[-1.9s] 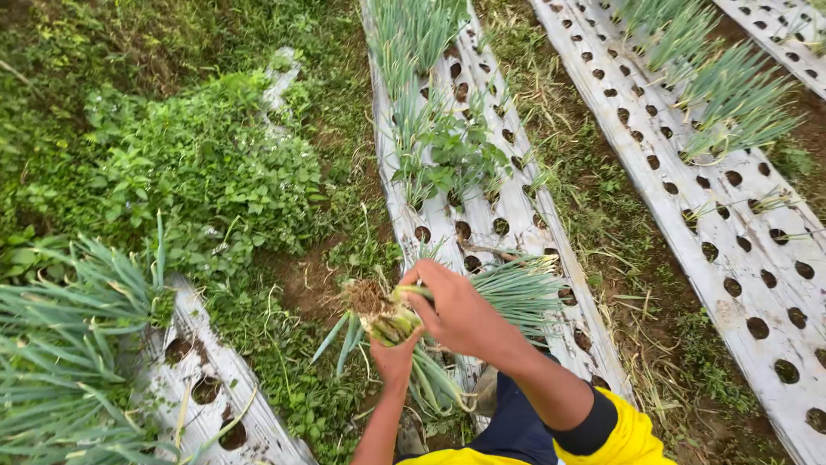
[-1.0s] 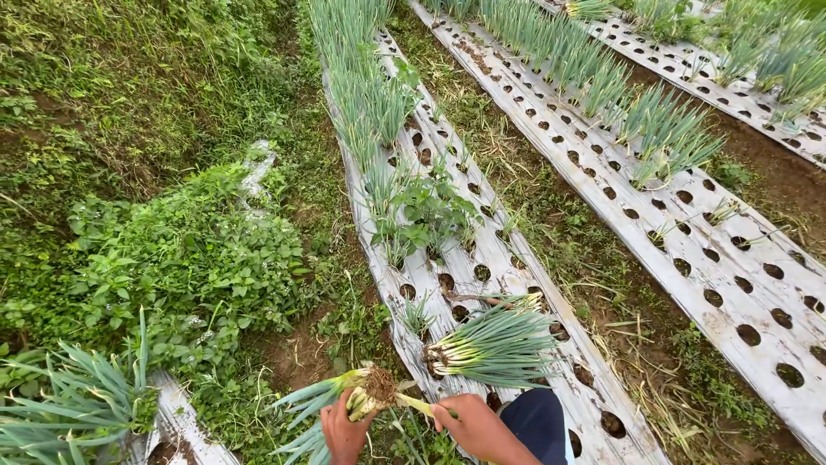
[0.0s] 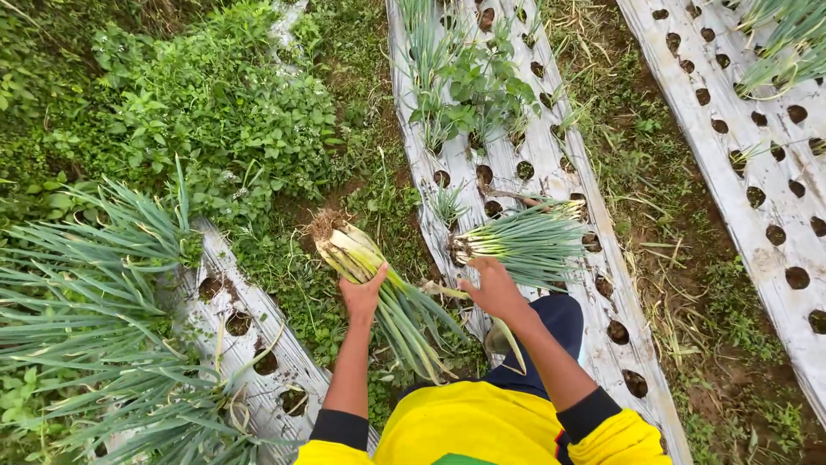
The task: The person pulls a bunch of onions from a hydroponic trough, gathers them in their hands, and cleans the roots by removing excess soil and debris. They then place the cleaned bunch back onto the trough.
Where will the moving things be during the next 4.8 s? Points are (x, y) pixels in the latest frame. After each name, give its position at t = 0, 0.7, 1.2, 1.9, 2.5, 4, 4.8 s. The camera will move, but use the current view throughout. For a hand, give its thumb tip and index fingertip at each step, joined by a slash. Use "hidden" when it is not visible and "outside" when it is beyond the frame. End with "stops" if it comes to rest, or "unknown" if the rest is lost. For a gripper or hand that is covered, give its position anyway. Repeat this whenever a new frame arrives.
large bunch of green onions: (374, 278) (407, 293) (405, 298) (419, 280) (447, 268) (450, 269) (426, 292)
left hand: (384, 275)/(357, 267) (429, 297)/(407, 283) (430, 293)/(410, 284) (438, 271)/(412, 266) (396, 276)/(398, 262) (452, 276)/(414, 252) (399, 287)/(403, 275)
right hand: (459, 281)/(467, 264) (435, 277)/(446, 303) (446, 278)/(459, 295) (414, 317)/(443, 267) (440, 300)/(474, 259) (477, 302)/(470, 250) (513, 294)/(513, 280)

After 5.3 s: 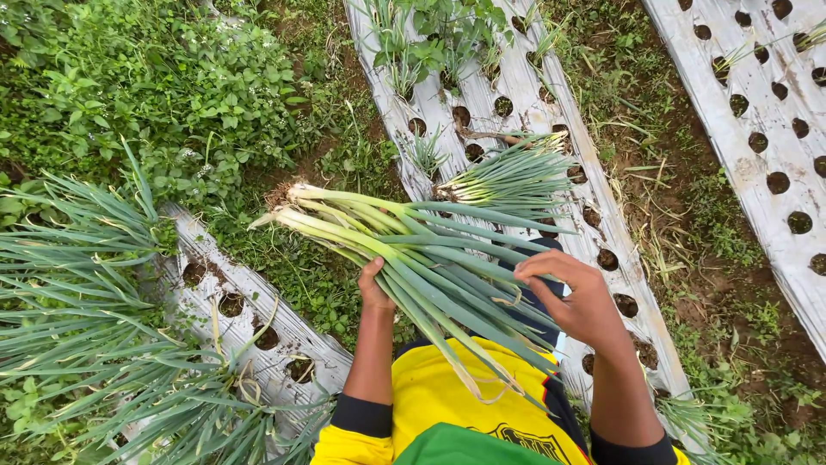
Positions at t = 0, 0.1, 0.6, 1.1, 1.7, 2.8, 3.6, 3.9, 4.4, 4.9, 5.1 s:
large bunch of green onions: (410, 256) (412, 257) (416, 263) (411, 270) (421, 267) (440, 239) (432, 241) (421, 243) (418, 250) (428, 257) (411, 250)
left hand: (383, 262)/(386, 245) (381, 264)/(387, 247) (384, 271)/(386, 243) (398, 277)/(405, 231) (415, 300)/(440, 211) (434, 262)/(408, 240) (420, 261)/(394, 240) (416, 227)/(400, 215) (371, 239)/(394, 223) (428, 266)/(407, 246) (435, 262)/(401, 238)
right hand: (526, 279)/(513, 279) (525, 283)/(510, 282) (494, 288)/(493, 268) (519, 288)/(502, 271) (441, 287)/(436, 244) (482, 219)/(483, 192) (472, 257)/(468, 222) (440, 311)/(422, 262) (435, 297)/(427, 285) (443, 243)/(439, 234) (438, 245)/(436, 239)

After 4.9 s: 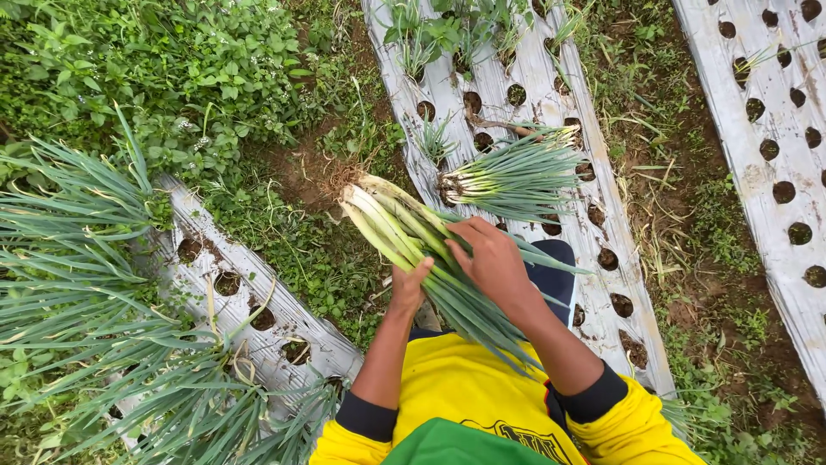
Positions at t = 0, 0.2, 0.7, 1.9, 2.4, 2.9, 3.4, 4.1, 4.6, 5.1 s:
large bunch of green onions: (432, 252) (416, 245) (411, 242) (407, 235) (405, 237) (407, 240) (387, 256) (358, 312) (332, 221) (391, 132)
left hand: (431, 261)/(410, 238) (439, 257)/(404, 230) (431, 247)/(401, 226) (428, 249)/(386, 222) (427, 246)/(384, 215) (431, 245)/(384, 217) (396, 269)/(395, 223) (354, 326)/(356, 308) (330, 221)/(322, 202) (367, 130)/(350, 123)
right hand: (451, 241)/(447, 231) (446, 243)/(444, 236) (442, 248)/(438, 236) (435, 247)/(425, 241) (440, 244)/(430, 240) (476, 230)/(467, 230) (525, 210)/(516, 207) (541, 248)/(532, 248) (510, 277)/(530, 260) (481, 133)/(480, 124)

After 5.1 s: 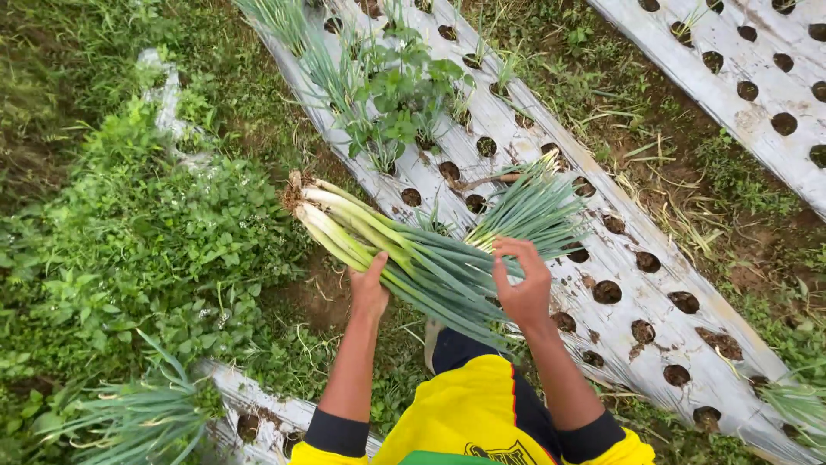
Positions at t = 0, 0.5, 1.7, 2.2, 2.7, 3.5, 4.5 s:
large bunch of green onions: (400, 256) (437, 253) (405, 253) (396, 249) (406, 259) (393, 252) (392, 253)
left hand: (379, 268)/(358, 262) (412, 265)/(402, 251) (401, 251)/(429, 228) (411, 224)/(412, 228) (396, 240)/(420, 218) (400, 246)/(417, 223) (394, 261)/(417, 234)
right hand: (496, 258)/(493, 253) (466, 254)/(474, 219) (384, 261)/(425, 238) (337, 269)/(390, 245) (337, 258)/(395, 241) (397, 266)/(424, 254) (388, 262)/(413, 244)

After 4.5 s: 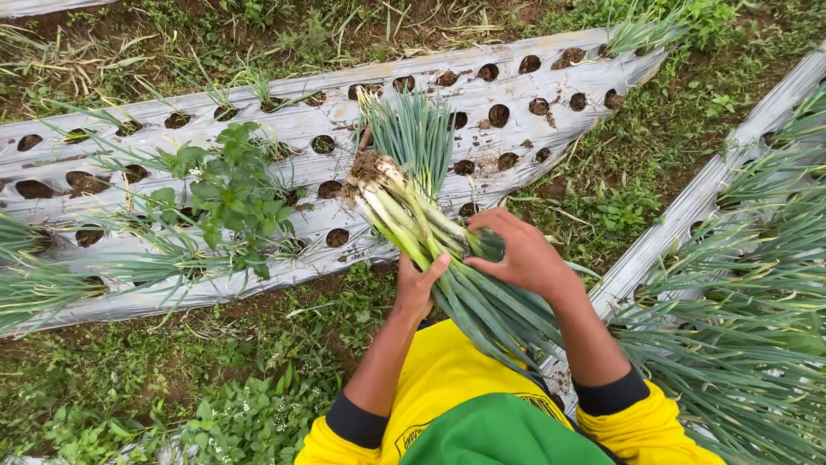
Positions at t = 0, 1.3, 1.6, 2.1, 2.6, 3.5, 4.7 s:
large bunch of green onions: (449, 258) (458, 266) (454, 263) (455, 267) (451, 268) (440, 271) (425, 269)
left hand: (453, 261)/(425, 232) (447, 274)/(426, 240) (435, 273)/(416, 246) (445, 274)/(425, 244) (445, 270)/(427, 244) (414, 278)/(404, 255) (401, 267)/(388, 244)
right hand: (470, 261)/(464, 229) (461, 153)/(470, 146) (462, 181)/(454, 146) (421, 215)/(418, 204) (417, 209)/(416, 212) (455, 199)/(441, 197) (457, 236)/(451, 198)

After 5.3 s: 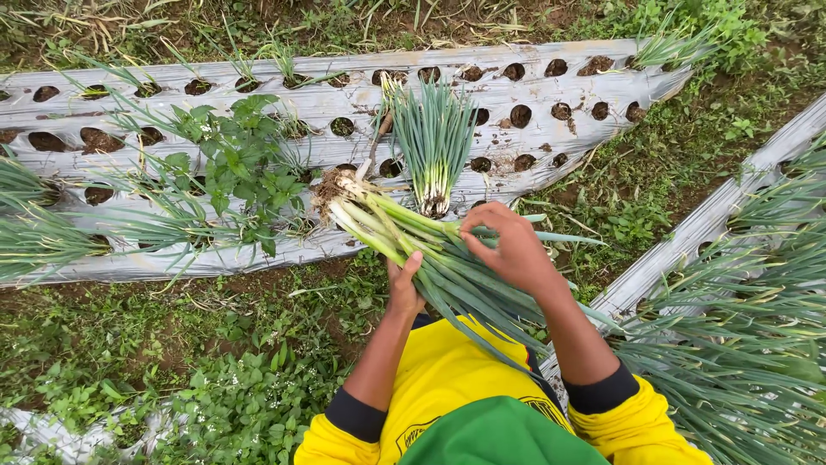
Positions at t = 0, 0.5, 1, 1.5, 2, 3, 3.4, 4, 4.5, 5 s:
large bunch of green onions: (436, 256) (436, 254) (431, 253) (390, 262) (389, 262) (409, 247) (426, 228) (377, 221) (394, 240) (459, 245)
left hand: (418, 255)/(398, 233) (417, 253)/(391, 233) (399, 255)/(385, 238) (356, 264)/(347, 239) (354, 259)/(342, 236) (378, 243)/(365, 230) (396, 228)/(381, 220) (334, 228)/(321, 221) (378, 262)/(335, 250) (448, 260)/(425, 204)
right hand: (467, 237)/(463, 233) (471, 255)/(480, 238) (507, 227)/(509, 211) (607, 223)/(621, 194) (514, 280)/(504, 276) (514, 275)/(503, 279) (550, 257)/(542, 266) (628, 145)/(619, 122) (523, 202)/(515, 162) (505, 280)/(462, 218)

